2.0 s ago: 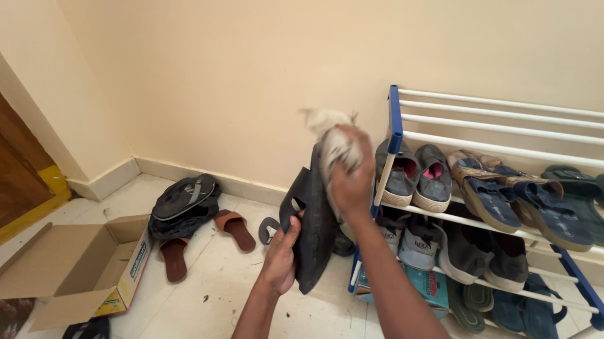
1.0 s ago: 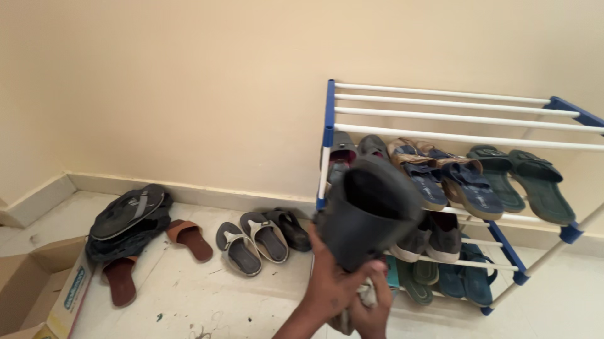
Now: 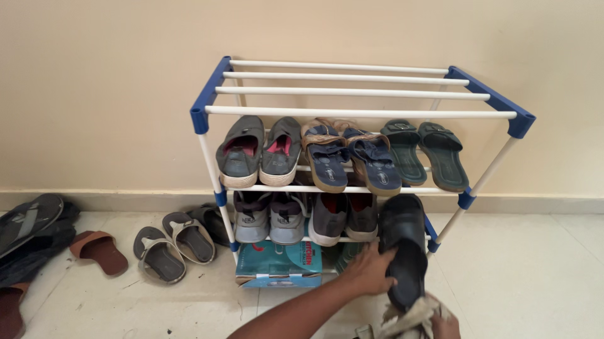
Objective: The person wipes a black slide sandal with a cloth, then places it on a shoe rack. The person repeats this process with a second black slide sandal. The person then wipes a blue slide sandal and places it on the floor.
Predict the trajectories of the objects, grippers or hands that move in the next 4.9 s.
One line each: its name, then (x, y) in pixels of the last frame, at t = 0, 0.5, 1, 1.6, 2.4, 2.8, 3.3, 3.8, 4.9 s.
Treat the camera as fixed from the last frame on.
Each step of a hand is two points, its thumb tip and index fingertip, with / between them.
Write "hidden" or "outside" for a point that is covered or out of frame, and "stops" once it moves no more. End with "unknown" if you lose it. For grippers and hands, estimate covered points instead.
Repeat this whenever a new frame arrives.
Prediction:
black slide sandal: (404, 247) (408, 220) (402, 214) (397, 217) (397, 214) (415, 231) (417, 254) (237, 298) (189, 266)
beige cloth: (412, 320) (418, 271) (410, 261) (419, 259) (382, 260) (399, 295) (440, 304) (288, 318) (355, 274)
pair of dark slip-on shoes with white soles: (343, 218) (346, 214) (346, 213) (347, 213) (346, 212) (348, 213) (335, 217) stops
left hand: (396, 285)/(395, 249) (361, 237)/(360, 209) (362, 231)/(359, 216) (348, 234)/(349, 202) (344, 220)/(355, 210) (338, 237)/(357, 210) (285, 240)/(282, 239) (178, 231)/(182, 242) (145, 246)/(185, 237)
right hand: (428, 295)/(423, 283) (437, 243)/(431, 244) (424, 234)/(417, 224) (418, 236)/(425, 215) (387, 243)/(401, 222) (415, 274)/(425, 253) (447, 291)/(448, 272) (287, 317)/(278, 293) (344, 248)/(341, 207)

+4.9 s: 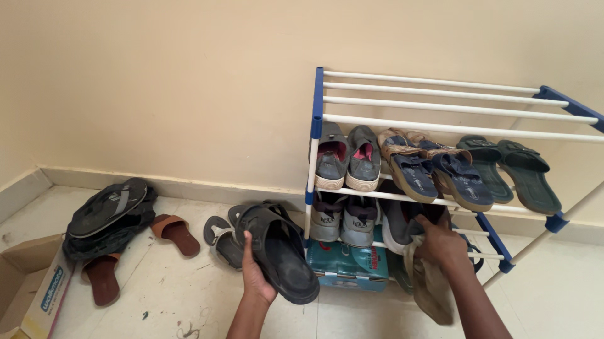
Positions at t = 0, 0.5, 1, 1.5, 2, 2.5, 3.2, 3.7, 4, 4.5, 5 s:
black slide sandal: (277, 254) (298, 247) (296, 247) (298, 249) (297, 247) (297, 248) (293, 251) stops
beige cloth: (429, 282) (433, 277) (460, 270) (498, 273) (505, 268) (507, 272) (495, 270) (509, 280) (500, 279) (483, 271) (496, 292)
pair of dark slip-on shoes with white soles: (408, 224) (405, 224) (444, 224) (467, 228) (474, 226) (473, 227) (468, 227) (469, 229) (466, 230) (470, 225) (465, 229)
left hand: (245, 232)/(271, 228) (264, 224)/(295, 220) (264, 224)/(290, 221) (267, 225)/(293, 222) (264, 224)/(290, 222) (264, 224)/(289, 222) (261, 226)/(285, 223) (258, 228)/(281, 224) stops
right hand: (418, 255)/(415, 215) (415, 248)/(417, 219) (457, 243)/(462, 234) (489, 240)/(490, 226) (497, 235)/(495, 222) (499, 242)/(495, 225) (493, 239)/(490, 223) (492, 240)/(499, 229) (486, 234)/(494, 224) (475, 238)/(491, 235) (483, 242)/(483, 211)

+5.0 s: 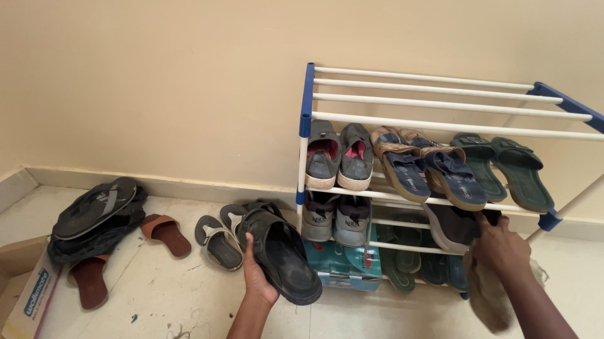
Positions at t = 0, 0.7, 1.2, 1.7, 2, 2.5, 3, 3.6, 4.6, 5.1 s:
black slide sandal: (280, 256) (272, 258) (271, 260) (273, 258) (273, 256) (272, 258) (288, 270) (296, 282) (322, 210) (314, 205)
beige cloth: (491, 292) (370, 264) (383, 262) (367, 279) (347, 262) (382, 269) (408, 262) (401, 286) (322, 266) (318, 258)
pair of light grey sneakers: (336, 218) (336, 218) (336, 218) (332, 219) (331, 215) (366, 219) (386, 218) (398, 223) stops
left hand: (246, 233)/(272, 230) (235, 237)/(264, 231) (232, 239)/(261, 234) (234, 238)/(264, 232) (234, 234)/(264, 230) (233, 237)/(264, 233) (251, 244)/(284, 241) (263, 262)/(309, 264) (289, 228)/(289, 224) (301, 217)/(296, 202)
right hand: (477, 241)/(477, 210) (370, 228)/(375, 223) (363, 229)/(358, 204) (336, 250)/(327, 200) (324, 232)/(331, 199) (356, 242)/(372, 218) (383, 231)/(398, 209) (377, 254)/(395, 221) (325, 220)/(328, 224) (314, 212)/(323, 216)

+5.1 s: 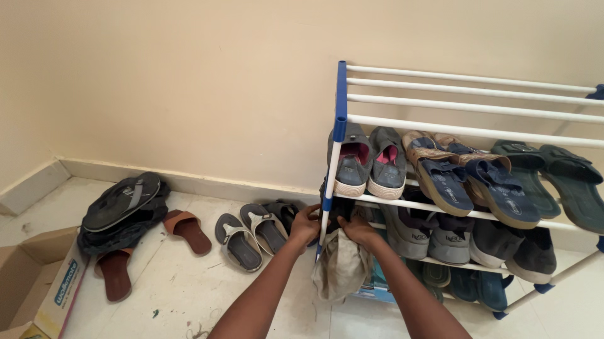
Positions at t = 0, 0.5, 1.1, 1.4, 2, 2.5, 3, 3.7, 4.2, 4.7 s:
black slide sandal: (285, 213) (285, 213) (285, 213) (285, 213) (271, 213) (256, 190) (235, 213) (232, 280) (209, 222) (197, 198)
beige cloth: (341, 266) (343, 265) (266, 284) (275, 267) (253, 235) (256, 229) (265, 274) (221, 197) (255, 284) (226, 209)
left hand: (326, 222)/(320, 206) (319, 222)/(310, 214) (253, 254)/(249, 248) (224, 249)/(219, 248) (216, 242)/(214, 241) (191, 207)/(198, 209) (242, 233)/(228, 198) (216, 215)/(241, 204) (181, 210)/(223, 194) (189, 209)/(231, 195)
right hand: (339, 217)/(348, 221) (345, 210)/(351, 221) (263, 250)/(272, 228) (265, 234)/(279, 207) (263, 212)/(270, 206) (284, 212)/(275, 200) (294, 224)/(271, 218) (211, 229)/(200, 188) (257, 308)/(246, 288) (224, 247)/(214, 211)

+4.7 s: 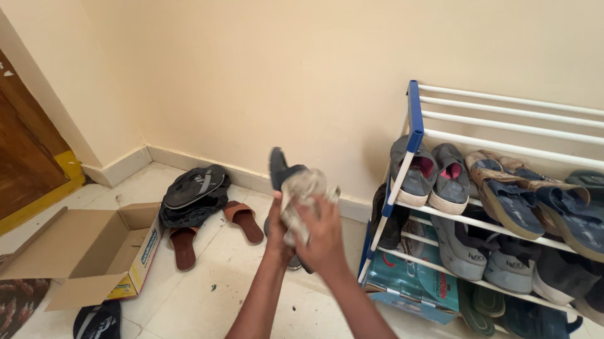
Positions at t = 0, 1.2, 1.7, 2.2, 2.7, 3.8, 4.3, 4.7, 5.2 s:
black slide sandal: (287, 186) (313, 213) (289, 212) (301, 211) (288, 206) (299, 202) (315, 189) (314, 188) (320, 199)
beige cloth: (304, 200) (346, 217) (316, 255) (315, 260) (309, 271) (322, 260) (387, 228) (322, 252) (343, 258)
left hand: (274, 196)/(303, 190) (290, 183)/(315, 190) (256, 184)/(288, 181) (276, 184)/(306, 186) (254, 184)/(289, 177) (273, 178)/(304, 179) (289, 190)/(321, 195) (290, 194)/(313, 194) (293, 197)/(321, 195)
right hand: (298, 231)/(296, 200) (318, 218)/(313, 196) (329, 281)/(320, 263) (308, 225)/(308, 203) (304, 292)/(304, 256) (315, 285)/(317, 248) (360, 234)/(386, 213) (319, 279)/(321, 234) (350, 271)/(337, 255)

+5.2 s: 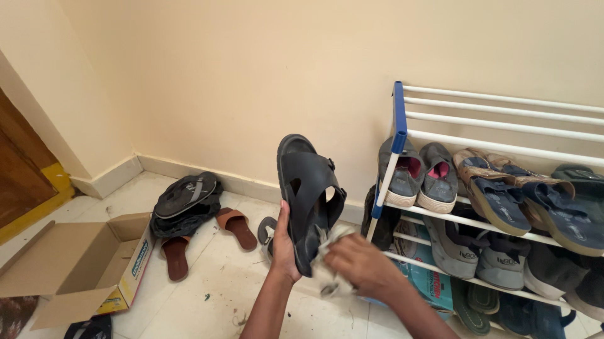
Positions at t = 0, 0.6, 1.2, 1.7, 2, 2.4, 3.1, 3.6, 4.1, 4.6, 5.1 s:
black slide sandal: (309, 202) (305, 205) (291, 200) (304, 205) (304, 208) (311, 215) (309, 212) (307, 213) (316, 206) (316, 230) (332, 233)
beige cloth: (334, 260) (348, 205) (317, 250) (343, 187) (329, 167) (344, 217) (331, 229) (368, 221) (326, 250) (341, 198) (365, 207)
left hand: (281, 201)/(309, 198) (283, 201)/(316, 202) (282, 209)/(283, 209) (296, 210)/(298, 216) (302, 216)/(294, 209) (297, 230)/(284, 212) (298, 227)/(282, 213) (299, 232)/(280, 215) (310, 239)/(286, 220) (311, 255)/(295, 222) (321, 258)/(305, 228)
right hand: (342, 274)/(328, 258) (344, 191)/(341, 184) (307, 273)/(327, 240) (331, 185)/(344, 166) (315, 180)/(326, 160) (348, 244)/(340, 218) (330, 247)/(333, 229) (352, 233)/(379, 201) (322, 260)/(325, 260) (345, 206)/(348, 188) (375, 189)/(367, 183)

